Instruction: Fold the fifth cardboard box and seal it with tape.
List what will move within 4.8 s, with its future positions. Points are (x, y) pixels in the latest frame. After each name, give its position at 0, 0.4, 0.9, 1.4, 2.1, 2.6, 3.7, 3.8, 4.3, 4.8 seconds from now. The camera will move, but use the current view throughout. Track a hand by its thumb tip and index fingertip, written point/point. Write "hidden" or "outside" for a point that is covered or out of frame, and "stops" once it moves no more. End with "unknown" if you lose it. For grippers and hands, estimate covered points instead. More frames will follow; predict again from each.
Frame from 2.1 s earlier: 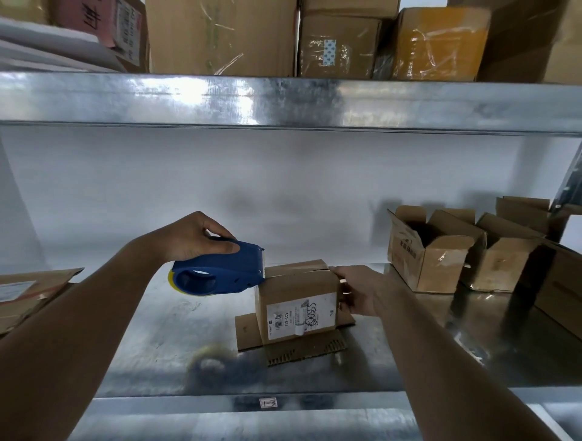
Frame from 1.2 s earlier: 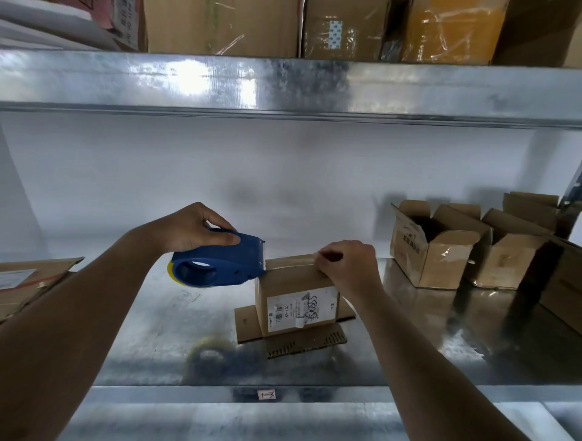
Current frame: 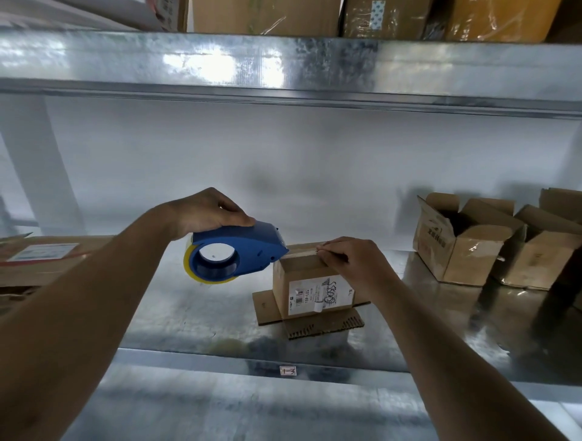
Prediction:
blue tape dispenser: (235, 250) (233, 247) (233, 246) (217, 266) (221, 265) (221, 267) (221, 272) (208, 287) (224, 252) (220, 240)
small cardboard box with white label: (311, 286) (310, 286) (310, 285) (308, 286) (297, 291) (301, 285) (301, 288) (302, 289) (304, 285) (314, 287)
left hand: (255, 218)/(250, 226) (255, 213)/(248, 221) (256, 213)/(248, 221) (230, 236)/(231, 236) (232, 247)/(241, 233) (230, 243)/(238, 233) (241, 245)/(241, 238) (241, 260)/(237, 254) (239, 236)/(241, 224) (227, 227)/(227, 210)
right hand: (321, 252)/(317, 246) (318, 252)/(315, 243) (318, 251)/(314, 245) (321, 249)/(317, 253) (283, 253)/(281, 251) (271, 275)/(277, 249) (252, 264)/(289, 276) (249, 272)/(285, 277) (272, 257)/(274, 258) (289, 263)/(300, 255)

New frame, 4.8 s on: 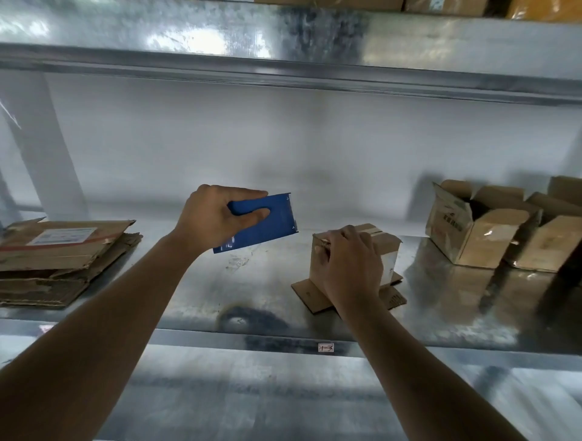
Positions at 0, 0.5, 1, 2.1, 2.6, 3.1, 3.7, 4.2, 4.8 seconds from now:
blue tape dispenser: (256, 223) (256, 220) (271, 218) (278, 218) (279, 217) (262, 212) (260, 237) (266, 239) (272, 239)
small cardboard box with white label: (351, 267) (329, 266) stops
left hand: (265, 210)/(263, 193) (248, 226)/(254, 197) (263, 232)/(274, 192) (268, 226)/(282, 188) (272, 228)/(285, 188) (259, 216)/(270, 183) (261, 243)/(273, 213) (269, 245)/(280, 219) (276, 245)/(285, 219)
right hand: (321, 245)/(330, 238) (328, 252)/(323, 238) (318, 207)/(303, 206) (318, 217)/(310, 211) (326, 209)/(320, 206) (368, 214)/(353, 212) (392, 261)/(376, 252) (366, 252)/(366, 247) (368, 239)/(370, 229)

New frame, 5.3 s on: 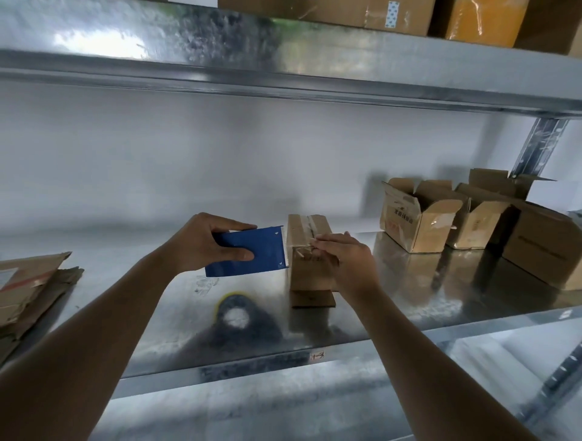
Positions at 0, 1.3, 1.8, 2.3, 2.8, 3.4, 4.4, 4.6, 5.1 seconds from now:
blue tape dispenser: (246, 252) (252, 248) (253, 253) (260, 255) (263, 252) (231, 242) (232, 232) (225, 234) (240, 243)
small cardboard box with white label: (310, 260) (317, 267) (316, 267) (318, 269) (318, 271) (301, 263) (302, 261) (294, 260) (288, 269)
left hand: (249, 255)/(256, 228) (257, 248)/(258, 223) (261, 255)/(264, 231) (271, 253)/(269, 230) (269, 251)/(267, 225) (234, 243)/(230, 218) (232, 238)/(230, 207) (226, 239)/(225, 207) (232, 249)/(239, 213)
right hand: (323, 250)/(315, 241) (283, 247)/(303, 238) (292, 258)/(306, 253) (286, 256)/(299, 243) (289, 260)/(299, 251) (293, 249)/(297, 253) (281, 254)/(313, 235) (300, 247)/(302, 245) (312, 233)/(301, 215)

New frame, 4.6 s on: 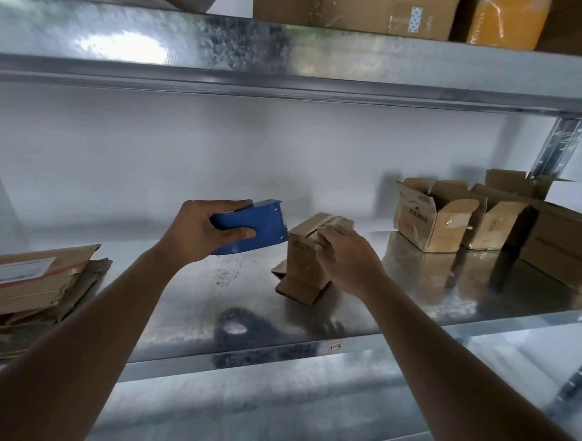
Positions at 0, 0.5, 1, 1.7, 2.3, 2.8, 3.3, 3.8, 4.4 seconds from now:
blue tape dispenser: (248, 228) (264, 237) (312, 245) (332, 240) (310, 239) (252, 231) (248, 230) (252, 230) (253, 229)
left hand: (250, 233)/(249, 203) (257, 242)/(263, 209) (307, 248)/(310, 206) (319, 248)/(336, 202) (309, 241)/(313, 205) (254, 231)/(262, 204) (250, 233)/(262, 207) (256, 232)/(265, 210) (257, 231)/(266, 209)
right hand: (319, 243)/(320, 241) (332, 229)/(321, 212) (338, 230)/(322, 228) (376, 228)/(352, 224) (342, 231)/(345, 226) (354, 243)/(350, 238) (341, 249)/(341, 247) (333, 244)/(333, 245) (334, 233)/(337, 227)

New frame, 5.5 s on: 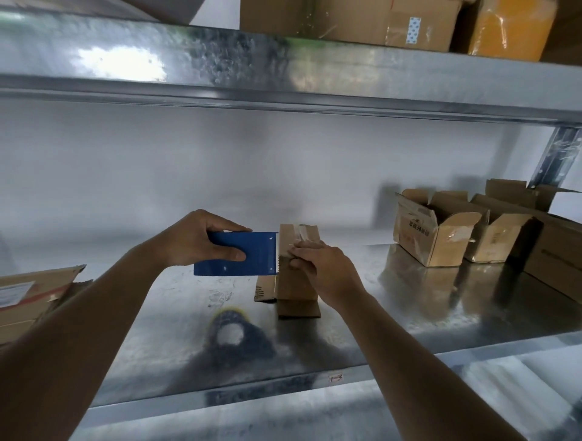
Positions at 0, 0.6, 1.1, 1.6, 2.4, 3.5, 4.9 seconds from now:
blue tape dispenser: (236, 254) (206, 257) (218, 271) (231, 274) (236, 254) (237, 272) (195, 294)
small cardboard box with white label: (297, 270) (299, 274) (296, 277) (296, 278) (293, 276) (290, 277) (301, 287)
left hand: (240, 256)/(250, 230) (213, 259)/(221, 232) (226, 273)/(229, 252) (238, 269)/(236, 247) (238, 253)/(229, 236) (239, 267)/(226, 247) (288, 278)/(294, 267)
right hand: (296, 257)/(289, 244) (308, 264)/(298, 251) (279, 270)/(289, 258) (277, 264)/(290, 253) (272, 260)/(287, 246) (275, 272)/(282, 251) (323, 277)/(322, 267)

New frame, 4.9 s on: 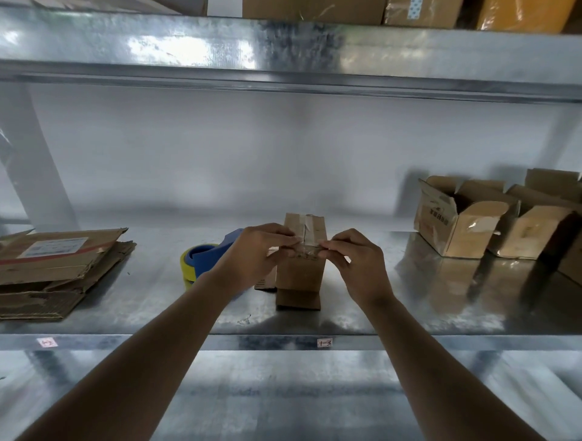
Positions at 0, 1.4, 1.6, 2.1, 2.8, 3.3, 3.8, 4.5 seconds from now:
small cardboard box with white label: (302, 259) (306, 267) (306, 268) (306, 268) (323, 263) (333, 265) (321, 259) (325, 263)
left hand: (290, 250)/(297, 240) (281, 237)/(288, 211) (280, 236)/(284, 216) (286, 239)/(285, 219) (282, 244)/(293, 214) (296, 242)/(301, 225) (282, 243)/(290, 219) (288, 253)/(301, 220)
right hand: (324, 253)/(323, 243) (294, 247)/(310, 245) (290, 246)/(301, 236) (290, 234)/(300, 224) (326, 260)/(309, 220) (299, 236)/(308, 237) (306, 248)/(311, 244) (308, 249)/(307, 229)

